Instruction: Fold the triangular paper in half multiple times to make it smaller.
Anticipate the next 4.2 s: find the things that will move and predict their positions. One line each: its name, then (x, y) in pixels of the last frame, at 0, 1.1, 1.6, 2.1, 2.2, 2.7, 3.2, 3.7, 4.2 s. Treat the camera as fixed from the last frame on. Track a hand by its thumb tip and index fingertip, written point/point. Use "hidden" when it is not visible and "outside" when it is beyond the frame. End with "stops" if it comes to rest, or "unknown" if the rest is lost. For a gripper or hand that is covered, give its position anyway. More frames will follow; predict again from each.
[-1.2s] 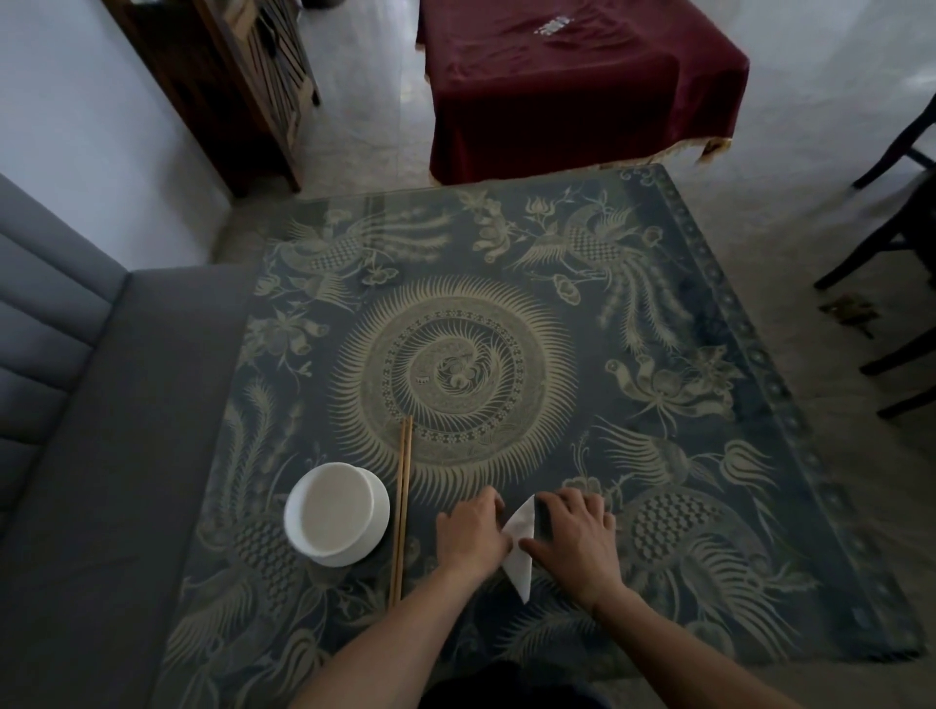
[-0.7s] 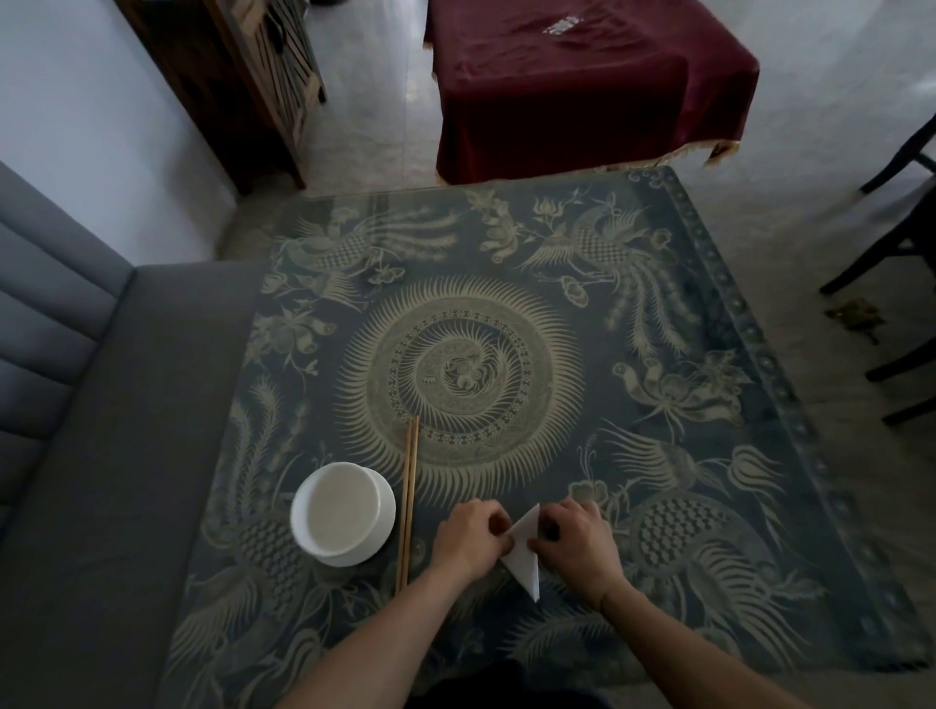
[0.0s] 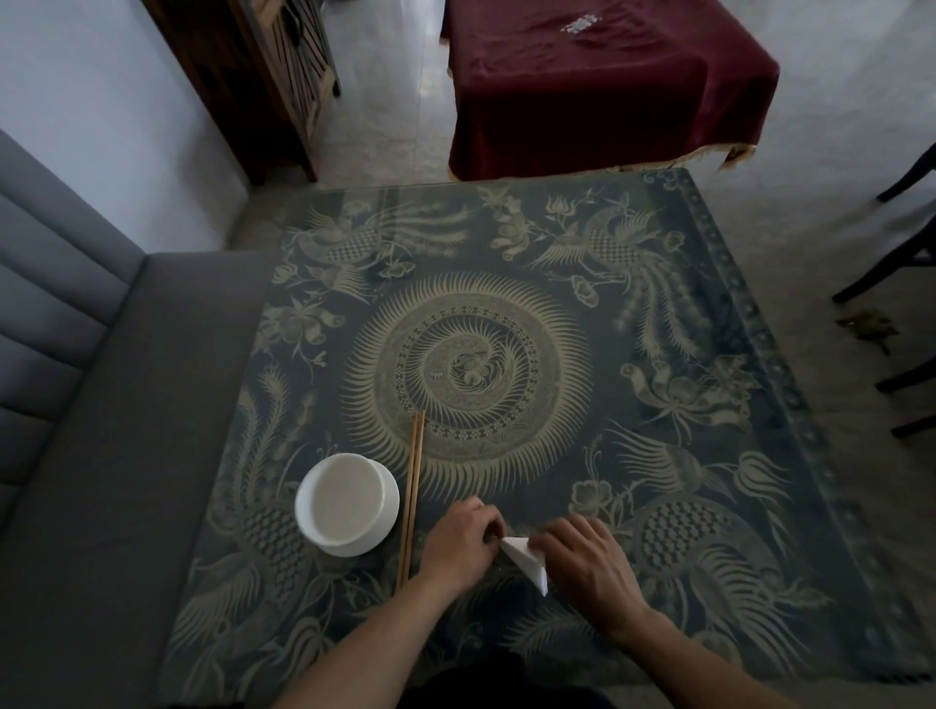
left hand: (499, 533)/(503, 532) (499, 583)/(515, 542) (508, 612)/(528, 541) (503, 617)/(511, 546) (503, 617)/(510, 545) (504, 614)/(513, 541) (502, 617)/(515, 542) (529, 614)/(525, 540) (500, 607)/(498, 545)
right hand: (549, 573)/(539, 555) (538, 589)/(545, 558) (549, 608)/(546, 554) (550, 616)/(544, 552) (551, 617)/(544, 555) (539, 613)/(531, 550) (562, 625)/(547, 568) (545, 615)/(538, 550) (553, 625)/(536, 556)

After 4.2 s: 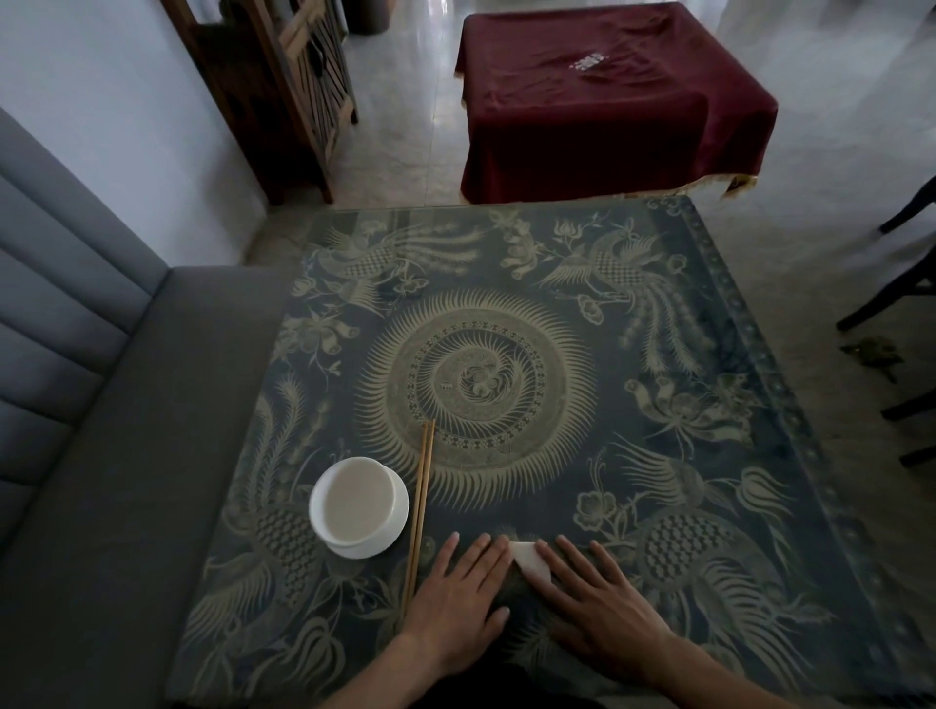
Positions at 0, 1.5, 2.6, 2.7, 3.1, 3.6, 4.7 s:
white folded triangular paper: (528, 560) (533, 564) (497, 529) (490, 519) (467, 509) (450, 513) (443, 511)
left hand: (505, 613)/(504, 553) (503, 600)/(514, 539) (490, 528)/(486, 517) (487, 530)/(485, 522) (456, 521)/(455, 515) (442, 520)/(438, 525) (439, 521)/(429, 527)
right hand: (558, 633)/(541, 564) (528, 564)/(533, 530) (507, 526)/(508, 527) (501, 519)/(502, 522) (477, 519)/(482, 525) (465, 516)/(466, 516) (457, 511)/(465, 516)

